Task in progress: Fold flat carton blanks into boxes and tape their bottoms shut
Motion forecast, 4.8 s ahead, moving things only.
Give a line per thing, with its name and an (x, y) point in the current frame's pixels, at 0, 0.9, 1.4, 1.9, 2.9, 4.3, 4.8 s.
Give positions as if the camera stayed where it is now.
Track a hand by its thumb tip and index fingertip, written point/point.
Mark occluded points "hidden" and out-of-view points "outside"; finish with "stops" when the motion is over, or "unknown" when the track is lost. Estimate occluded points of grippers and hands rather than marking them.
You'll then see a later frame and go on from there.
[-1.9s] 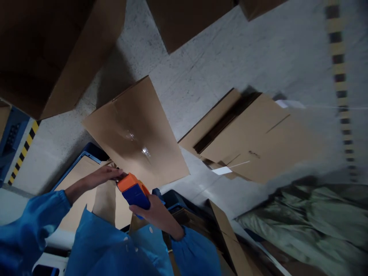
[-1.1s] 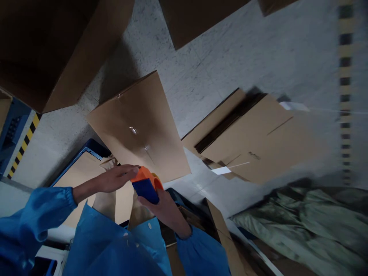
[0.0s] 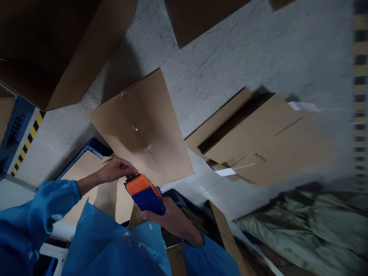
orange and blue tape dispenser: (145, 195) (161, 172) (160, 164) (158, 157) (170, 171) (174, 180) (168, 180)
brown cardboard box: (143, 130) (143, 130) (143, 130) (143, 130) (139, 119) hidden hidden
left hand: (141, 175)/(139, 177) (107, 60)/(106, 65) (122, 83)/(116, 89) (128, 68)/(123, 67) (169, 124)/(167, 107) unknown
right hand: (140, 213)/(152, 217) (153, 179)/(158, 188) (153, 170)/(157, 177) (152, 162)/(156, 168) (166, 172)/(169, 176) (171, 176)/(169, 179) (161, 175)/(161, 175)

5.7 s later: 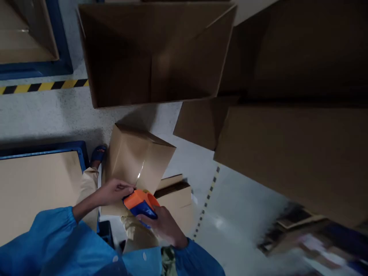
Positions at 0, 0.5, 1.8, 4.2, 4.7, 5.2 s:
orange and blue tape dispenser: (142, 205) (147, 183) (231, 129) hidden (188, 116) (178, 145)
brown cardboard box: (135, 165) (135, 165) (135, 165) (135, 165) (146, 150) (155, 138)
right hand: (138, 215)/(142, 212) (145, 191)/(148, 189) (227, 141)/(232, 138) unknown

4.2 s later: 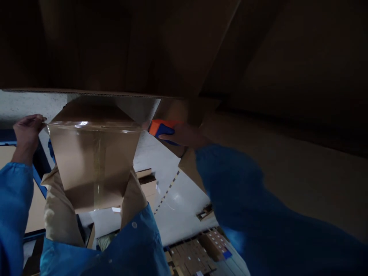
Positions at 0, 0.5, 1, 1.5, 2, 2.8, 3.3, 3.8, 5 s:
orange and blue tape dispenser: hidden (150, 124) (129, 166) (112, 172) stops
brown cardboard box: (97, 157) (96, 157) (96, 156) (98, 154) (102, 153) (100, 156) (97, 155) (108, 151) (79, 160)

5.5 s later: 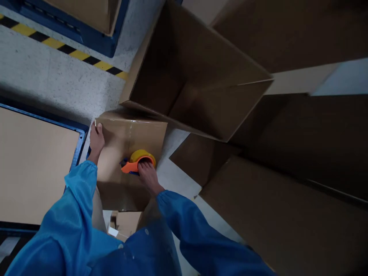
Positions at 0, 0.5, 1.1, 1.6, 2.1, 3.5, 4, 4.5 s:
orange and blue tape dispenser: (139, 163) (142, 199) (169, 241) (156, 251) (165, 252) (119, 208) (126, 201) (144, 217)
brown cardboard box: (128, 155) (122, 160) (124, 145) (147, 124) (147, 124) (147, 124) (149, 128) (150, 131)
left hand: (99, 125)/(97, 122) (85, 125)/(84, 125) (160, 166)/(146, 152) (171, 246)/(159, 233) (178, 237)/(174, 232) unknown
right hand: (135, 172)/(135, 167) (132, 209)/(135, 204) (154, 240)/(149, 238) (140, 249)/(132, 244) (156, 248)/(146, 245) (117, 205)/(113, 204) (130, 194)/(124, 193) (147, 214)/(142, 209)

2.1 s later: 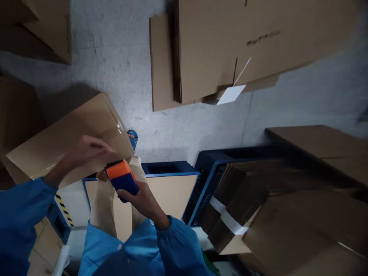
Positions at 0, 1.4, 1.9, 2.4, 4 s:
orange and blue tape dispenser: (122, 179) (146, 162) (139, 151) (130, 155) (100, 148)
brown cardboard box: (72, 138) (72, 138) (74, 132) (74, 134) (80, 133)
right hand: (118, 191)/(125, 193) (143, 165)/(145, 165) (131, 148)/(132, 153) (121, 157)/(125, 154) (140, 143)/(141, 141)

